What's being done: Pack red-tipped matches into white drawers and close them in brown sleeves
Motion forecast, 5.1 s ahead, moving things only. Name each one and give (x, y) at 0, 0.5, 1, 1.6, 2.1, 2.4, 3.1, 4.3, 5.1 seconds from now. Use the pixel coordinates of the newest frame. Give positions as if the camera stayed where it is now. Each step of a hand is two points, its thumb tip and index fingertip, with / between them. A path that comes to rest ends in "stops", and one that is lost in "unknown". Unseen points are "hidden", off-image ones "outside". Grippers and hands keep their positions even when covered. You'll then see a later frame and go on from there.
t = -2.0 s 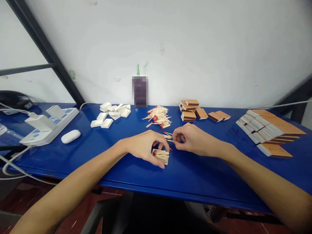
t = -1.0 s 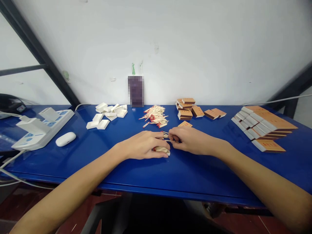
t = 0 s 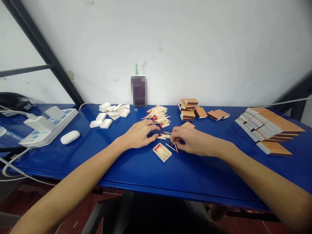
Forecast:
small bunch of red-tipped matches: (174, 147) (172, 148) (170, 144) (171, 142) (170, 144) (175, 145) (175, 145) (176, 141) (162, 135)
left hand: (159, 135)/(160, 131) (161, 138)/(160, 136) (163, 139)/(163, 135) (162, 138)/(161, 137) (160, 135)/(159, 136) (159, 133)/(158, 135) (161, 162)/(166, 148) (169, 163)/(171, 148) (161, 139)/(161, 132)
right hand: (178, 143)/(174, 146) (176, 148)/(169, 150) (173, 144)/(172, 143) (178, 137)/(183, 143) (173, 143)/(173, 146) (181, 149)/(182, 148) (182, 148)/(184, 149) (183, 145)/(185, 145) (175, 132)/(174, 133)

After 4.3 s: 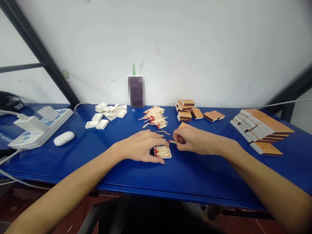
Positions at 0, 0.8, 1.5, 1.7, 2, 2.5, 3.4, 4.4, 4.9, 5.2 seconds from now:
small bunch of red-tipped matches: (173, 142) (159, 136) (160, 138) (160, 137) (158, 138) (163, 141) (166, 142) (162, 151) stops
left hand: (165, 165)/(168, 149) (158, 140)/(158, 133) (158, 139)/(158, 136) (160, 139)/(159, 135) (154, 130)/(157, 131) (152, 138)/(156, 138) (157, 142)/(158, 139) (157, 152)/(158, 149) (159, 171)/(157, 151) (162, 167)/(153, 149)
right hand: (180, 146)/(182, 146) (172, 133)/(170, 134) (163, 137)/(157, 139) (161, 139)/(156, 140) (160, 138)/(156, 140) (165, 140)/(164, 142) (170, 141)/(167, 144) (165, 154)/(161, 153) (161, 153)/(162, 158) (160, 154)/(160, 157)

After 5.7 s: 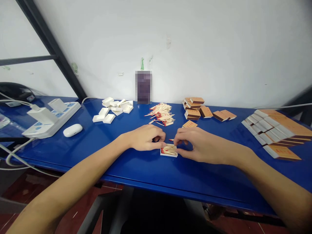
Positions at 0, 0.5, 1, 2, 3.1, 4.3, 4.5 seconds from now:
white matchbox drawer: (169, 151) (171, 152) (170, 152) (172, 147) (169, 143) (169, 140) (169, 138)
brown matchbox sleeve: (190, 125) (190, 125) (190, 125) (190, 125) (190, 125) (187, 140) (185, 139)
small bunch of red-tipped matches: (169, 149) (171, 151) (170, 151) (171, 147) (168, 143) (170, 139) (170, 138)
left hand: (167, 146)/(160, 146) (169, 148)/(160, 147) (172, 156)/(159, 147) (173, 162)/(168, 142) (170, 154)/(163, 141) (167, 146)/(171, 136) (168, 145)/(170, 137)
right hand: (178, 151)/(179, 150) (176, 153)/(182, 154) (176, 140)/(178, 144) (179, 149)/(180, 149) (167, 144)/(170, 146) (189, 146)/(183, 139) (185, 145)/(181, 139)

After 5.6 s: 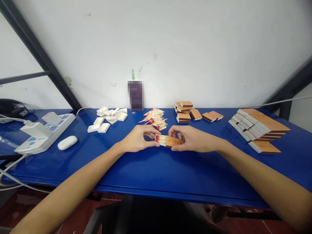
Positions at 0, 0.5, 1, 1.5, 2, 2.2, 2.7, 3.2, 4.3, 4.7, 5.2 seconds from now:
white matchbox drawer: (161, 140) (159, 134) (160, 136) (159, 138) (157, 145) (167, 149) hidden hidden hidden hidden hidden
brown matchbox sleeve: (174, 142) (170, 137) (168, 138) (168, 139) (166, 146) (175, 149) (273, 145) (275, 148) stops
brown matchbox sleeve: (195, 114) (195, 114) (195, 114) (195, 114) (195, 114) (195, 114) (195, 114) (195, 114) (194, 114) (198, 110) (183, 115)
left hand: (161, 146)/(161, 135) (159, 130)/(161, 127) (160, 132)/(163, 129) (162, 136)/(167, 135) (160, 149)/(162, 150) (163, 153)/(158, 149) (155, 134)/(144, 139) (120, 111)/(120, 117) (117, 111)/(117, 109) (158, 152)/(161, 146) (148, 148)/(157, 139)
right hand: (172, 149)/(172, 141) (170, 142)/(167, 135) (168, 143)/(166, 135) (167, 144)/(162, 135) (160, 151)/(158, 141) (177, 154)/(170, 146) (271, 151)/(269, 140) (257, 145)/(278, 139) (195, 118)/(190, 110) (198, 116)/(194, 110) (173, 133)/(168, 131)

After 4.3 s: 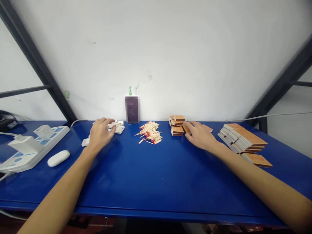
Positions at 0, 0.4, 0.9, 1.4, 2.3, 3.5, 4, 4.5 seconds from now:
white matchbox drawer: hidden (148, 159) (146, 158) (142, 160) (154, 170) stops
brown matchbox sleeve: (187, 128) (190, 125) (176, 130) (177, 136) (177, 147) stops
small bunch of red-tipped matches: hidden hidden hidden (158, 146) (159, 153) (158, 155) stops
left hand: (114, 125)/(115, 122) (154, 167)/(157, 161) (144, 163)/(153, 153) (147, 173)/(146, 159) (145, 141)/(145, 143) (137, 141)/(137, 143) (146, 146)/(143, 152) (135, 141)/(142, 141)
right hand: (188, 132)/(183, 124) (190, 130)/(187, 124) (169, 147)/(164, 145) (161, 148)/(159, 147) (164, 148)/(160, 147) (160, 156)/(154, 157) (162, 147)/(156, 146) (159, 147)/(154, 145)

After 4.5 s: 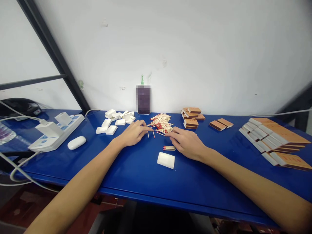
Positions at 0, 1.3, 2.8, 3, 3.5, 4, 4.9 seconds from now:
left hand: (146, 131)/(153, 131) (156, 139)/(153, 142) (165, 140)/(163, 142) (161, 137)/(164, 139) (157, 137)/(162, 137) (162, 140)/(162, 138) (161, 138)/(163, 138)
right hand: (171, 138)/(166, 136) (173, 144)/(174, 149) (175, 134)/(168, 132) (176, 135)/(169, 133) (174, 138)/(169, 138) (172, 141)/(164, 141) (176, 136)/(170, 135)

